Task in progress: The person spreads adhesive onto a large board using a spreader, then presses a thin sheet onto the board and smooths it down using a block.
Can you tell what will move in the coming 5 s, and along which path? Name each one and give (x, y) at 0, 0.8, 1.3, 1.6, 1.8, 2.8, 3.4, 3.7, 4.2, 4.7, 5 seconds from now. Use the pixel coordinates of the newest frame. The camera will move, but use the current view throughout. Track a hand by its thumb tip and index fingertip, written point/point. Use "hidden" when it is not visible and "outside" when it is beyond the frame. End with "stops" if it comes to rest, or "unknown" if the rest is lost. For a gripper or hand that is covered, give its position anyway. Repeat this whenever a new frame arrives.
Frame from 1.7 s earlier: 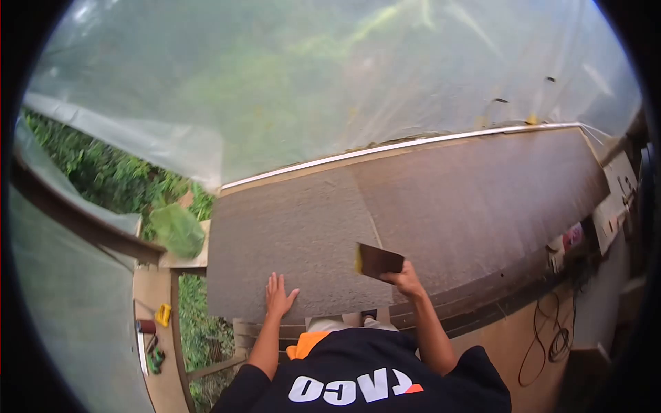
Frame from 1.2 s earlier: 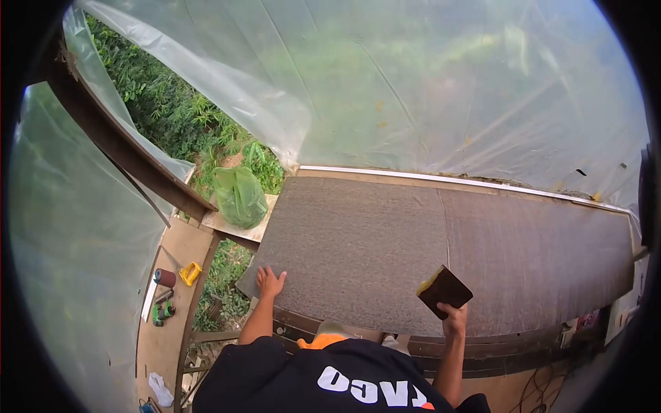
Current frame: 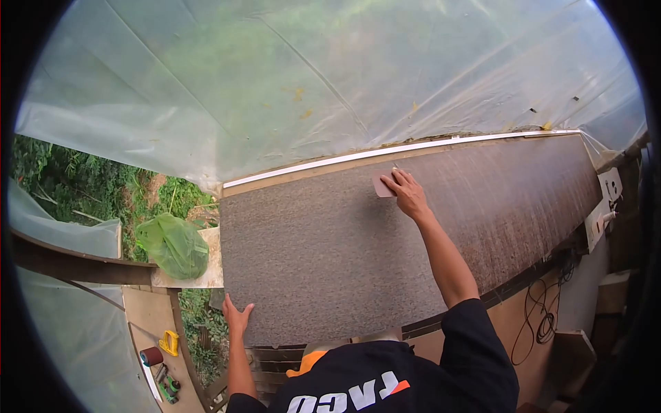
brown rectangular glue spreader: (385, 186) (377, 175) (383, 170) (396, 194) (416, 239) (443, 260) (349, 184) (347, 181) (357, 174) (390, 231) (412, 308)
left hand: (254, 306)/(226, 293) (349, 342)/(352, 311) unknown
right hand: (398, 188)/(384, 176) (386, 180)/(373, 168) (392, 170)/(380, 164) (410, 193)/(396, 193) (429, 240)/(415, 238) (453, 274)/(447, 266) (355, 188)/(345, 177) (352, 186)/(342, 174) (371, 175)/(354, 169) (404, 232)/(389, 231) (423, 312)/(410, 306)

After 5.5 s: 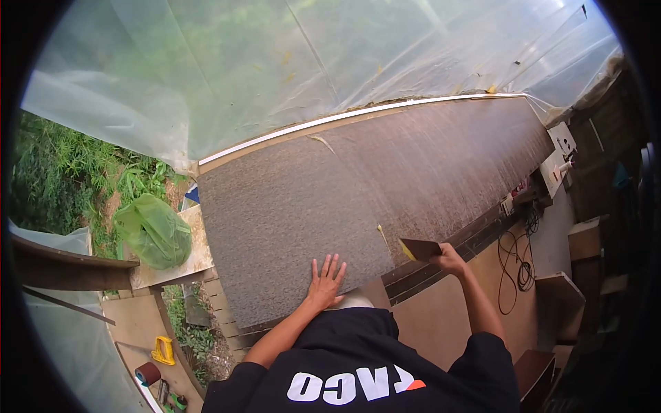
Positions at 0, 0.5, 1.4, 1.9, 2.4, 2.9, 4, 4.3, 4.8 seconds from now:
brown rectangular glue spreader: (420, 250) (314, 150) (297, 145) (334, 175) (385, 270) (381, 232) (267, 159) (282, 152) (342, 244)
left hand: (343, 296)/(343, 263) (313, 310)/(309, 275) unknown
right hand: (428, 262)/(421, 256) (325, 154)/(311, 144) (304, 145)/(293, 140) (347, 173)/(332, 175) (396, 272)/(381, 268) (391, 245)/(382, 240) (273, 160)/(264, 155) (293, 152)/(281, 151) (357, 244)/(340, 242)

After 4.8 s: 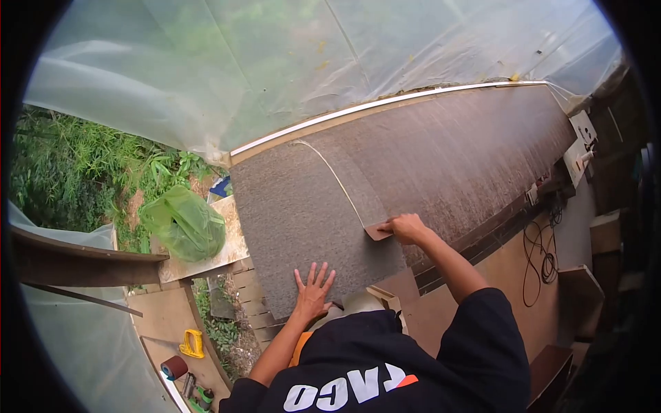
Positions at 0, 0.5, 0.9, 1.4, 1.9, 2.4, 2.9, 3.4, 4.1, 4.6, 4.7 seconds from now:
brown rectangular glue spreader: (380, 230) (412, 285) (360, 197) (283, 158) (288, 158) (297, 160) (359, 261) (387, 291) (265, 171) (262, 166) (262, 166)
left hand: (331, 304)/(335, 272) (330, 303)/(333, 271) (315, 310)/(314, 280) (308, 314)/(308, 283) (309, 315)/(308, 284) (310, 314)/(309, 284) (310, 310)/(314, 282) (311, 310)/(313, 282) (297, 314)/(286, 294) stops
right hand: (395, 231)/(378, 229) (421, 290)/(408, 284) (372, 208)/(359, 200) (290, 160)/(280, 152) (296, 158)/(286, 152) (310, 158)/(296, 157) (375, 262)/(358, 259) (395, 303)/(388, 297) (275, 175)/(260, 166) (268, 169)/(257, 161) (269, 169)/(257, 161)

